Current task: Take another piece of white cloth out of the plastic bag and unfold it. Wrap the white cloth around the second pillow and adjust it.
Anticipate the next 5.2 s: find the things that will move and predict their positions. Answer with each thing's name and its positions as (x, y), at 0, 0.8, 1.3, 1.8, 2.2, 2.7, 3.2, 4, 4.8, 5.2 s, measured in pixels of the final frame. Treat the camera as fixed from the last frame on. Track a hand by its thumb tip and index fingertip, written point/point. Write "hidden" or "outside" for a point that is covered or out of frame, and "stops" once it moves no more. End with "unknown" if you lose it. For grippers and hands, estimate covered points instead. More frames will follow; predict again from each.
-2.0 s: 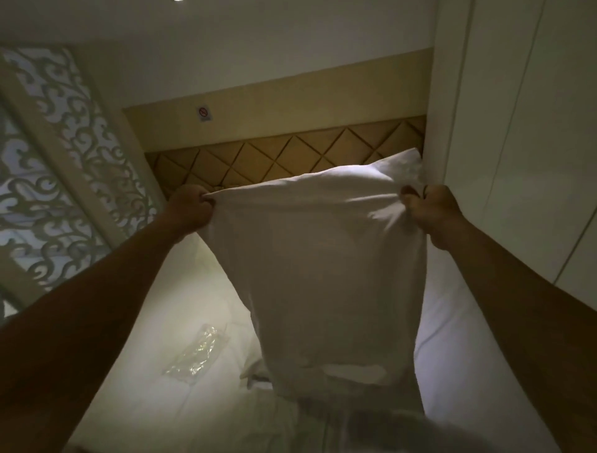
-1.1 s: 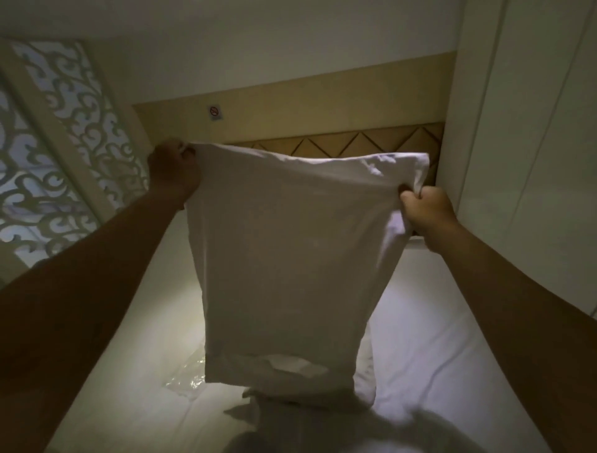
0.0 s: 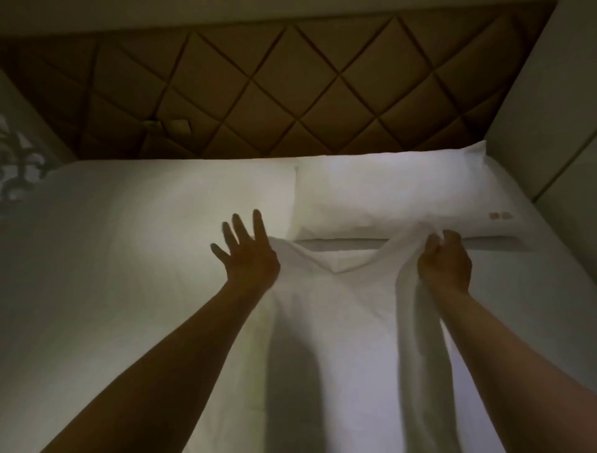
white cloth pillowcase: (340, 350) (338, 345) (343, 340) (346, 345) (334, 355) (333, 402) (352, 452) (369, 442) (364, 452) (364, 411)
left hand: (269, 249)/(257, 221) (336, 298)/(328, 277) (335, 303)/(326, 281) (333, 302)/(324, 282) (334, 298)/(326, 275) (325, 339)/(316, 310) (387, 440)/(379, 365) (360, 358)/(358, 346) (314, 300)/(314, 291) (293, 240)/(286, 232)
right hand: (433, 236)/(446, 235) (341, 294)/(352, 274) (342, 294)/(350, 275) (340, 295)/(348, 275) (339, 291)/(347, 272) (343, 322)/(353, 299) (391, 349)/(394, 325) (423, 366)/(421, 383) (488, 362)/(483, 360) (541, 284)/(526, 286)

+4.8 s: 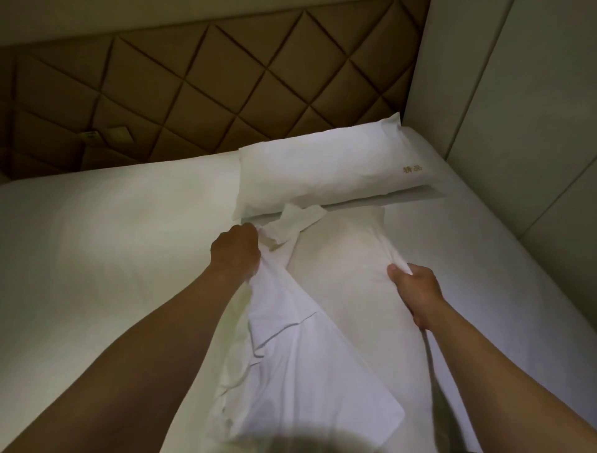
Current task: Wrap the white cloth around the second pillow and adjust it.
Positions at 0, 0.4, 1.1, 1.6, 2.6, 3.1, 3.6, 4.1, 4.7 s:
white cloth pillowcase: (303, 360) (297, 324) (187, 273) (162, 257) (273, 205) (331, 274) (307, 253) (232, 291) (238, 276)
plain white pillow: (359, 322) (391, 302) hidden (275, 360) (234, 414) stops
left hand: (246, 245)/(246, 238) (214, 189)/(209, 186) (126, 131)/(126, 136) (165, 142)/(161, 145) (240, 199)/(227, 197) (308, 246)/(304, 217) (278, 206)/(278, 212) (252, 183)/(237, 181) (219, 148)/(215, 132)
right hand: (390, 266)/(388, 267) (398, 183)/(391, 188) (359, 54)/(348, 73) (350, 309)/(348, 317) (293, 145)/(290, 152) (315, 130)/(310, 156) (322, 112)/(312, 148) (265, 194)/(278, 178) (213, 146)/(227, 152)

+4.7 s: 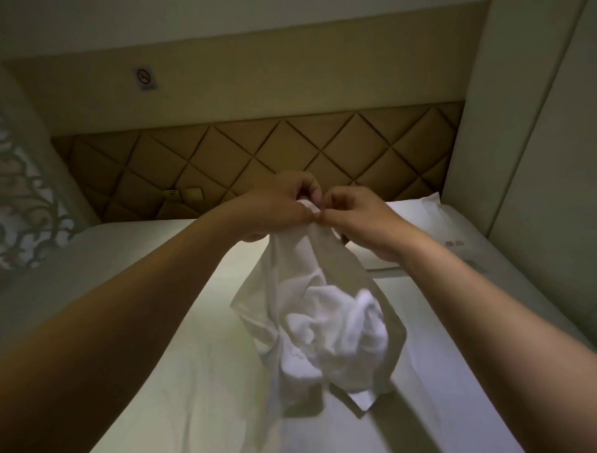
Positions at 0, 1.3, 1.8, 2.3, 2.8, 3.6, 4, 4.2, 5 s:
white cloth pillowcase: (322, 313) (322, 250) (311, 162) (327, 246) (335, 263) (332, 265) (331, 264) (332, 268) (330, 275)
plain white pillow: (340, 430) (340, 430) (340, 430) (340, 430) (340, 430) (323, 303) (324, 308) (326, 316) (322, 341)
right hand: (315, 216)/(322, 220) (417, 199)/(412, 206) (403, 113)/(404, 108) (393, 267)/(395, 271) (392, 296)/(390, 295) (389, 316)/(388, 317) (399, 314)/(396, 319) (398, 318)/(399, 325) (411, 310)/(401, 328)

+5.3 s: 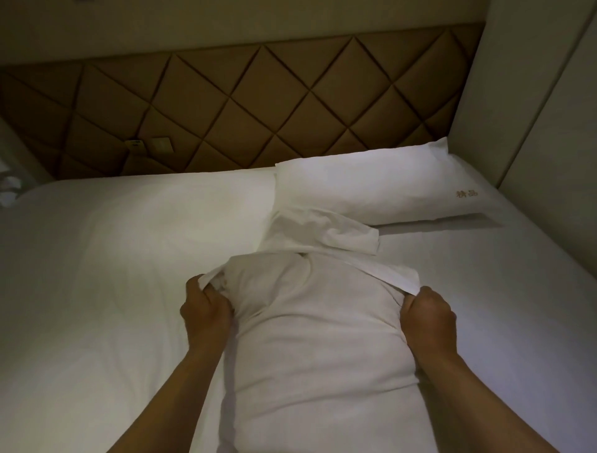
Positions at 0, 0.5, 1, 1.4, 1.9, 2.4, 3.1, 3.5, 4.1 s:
white cloth pillowcase: (322, 238) (315, 243) (313, 259) (318, 261) (317, 267) (314, 289) (320, 306) (318, 303) (311, 296)
plain white pillow: (322, 364) (324, 368) (333, 368) (324, 366) (319, 403) outside outside outside outside
left hand: (201, 286)/(207, 276) (185, 263)/(200, 268) (210, 302)/(214, 275) (211, 324)/(208, 322) (233, 351)/(234, 358) (231, 417)/(221, 402) (213, 406)/(215, 401) (196, 397)/(198, 387) (373, 394)/(342, 336)
right hand: (413, 298)/(412, 311) (418, 272)/(418, 266) (406, 298)/(401, 292) (386, 294)/(381, 286) (390, 324)/(394, 309) (401, 357)/(399, 345) (412, 388)/(408, 364) (410, 358)/(403, 331) (380, 358)/(378, 337)

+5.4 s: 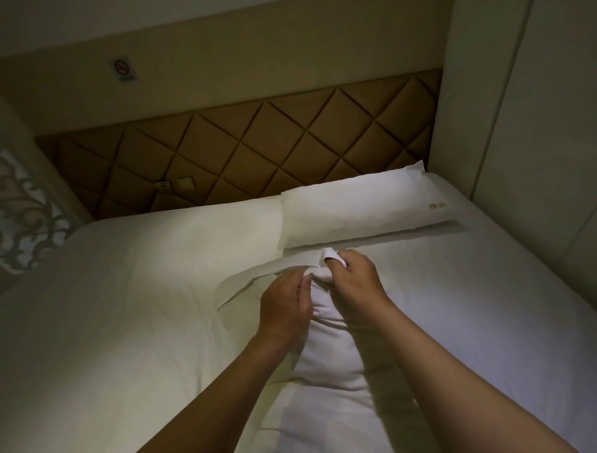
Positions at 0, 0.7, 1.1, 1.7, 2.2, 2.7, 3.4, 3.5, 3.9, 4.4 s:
white cloth pillowcase: (289, 262) (305, 247) (309, 232) (322, 241) (331, 280) (321, 284) (328, 282) (331, 283) (329, 288) (333, 276)
plain white pillow: (326, 369) (337, 355) (328, 347) (320, 346) (322, 369) (329, 377) (317, 368) (319, 366) (326, 372) (316, 352)
left hand: (308, 273)/(313, 278) (303, 258)/(311, 263) (306, 245)/(313, 243) (320, 243)/(310, 235) (306, 287)/(304, 279) (299, 327)/(314, 322) (290, 313)/(298, 304) (298, 308)/(305, 302) (313, 307)/(316, 303) (271, 284)/(270, 279)
right hand: (331, 251)/(338, 276) (351, 251)/(351, 247) (352, 247)/(345, 246) (322, 262)/(325, 267) (333, 325)/(346, 332) (374, 314)/(374, 300) (310, 346)/(320, 312) (311, 342)/(323, 311) stops

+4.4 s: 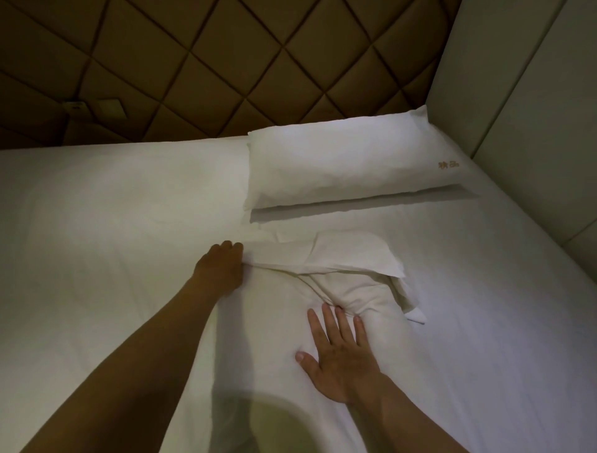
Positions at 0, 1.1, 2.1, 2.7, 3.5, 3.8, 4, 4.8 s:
white cloth pillowcase: (322, 254) (309, 303) (309, 261) (315, 257) (312, 259) (311, 211) (304, 310) (336, 326)
plain white pillow: (303, 369) (316, 420) (337, 391) (354, 373) outside outside outside outside
left hand: (237, 263)/(236, 256) (250, 439)/(242, 428) (339, 304)/(336, 276) (365, 299)/(330, 281) (302, 298)/(305, 316) (248, 206)/(239, 230) (191, 264)/(185, 298) (284, 356)/(280, 350)
right hand: (301, 352)/(312, 307) (306, 364)/(312, 320) (324, 335)/(322, 304) (376, 305)/(369, 291) (355, 320)/(373, 342) (388, 328)/(437, 380) outside (392, 420)/outside

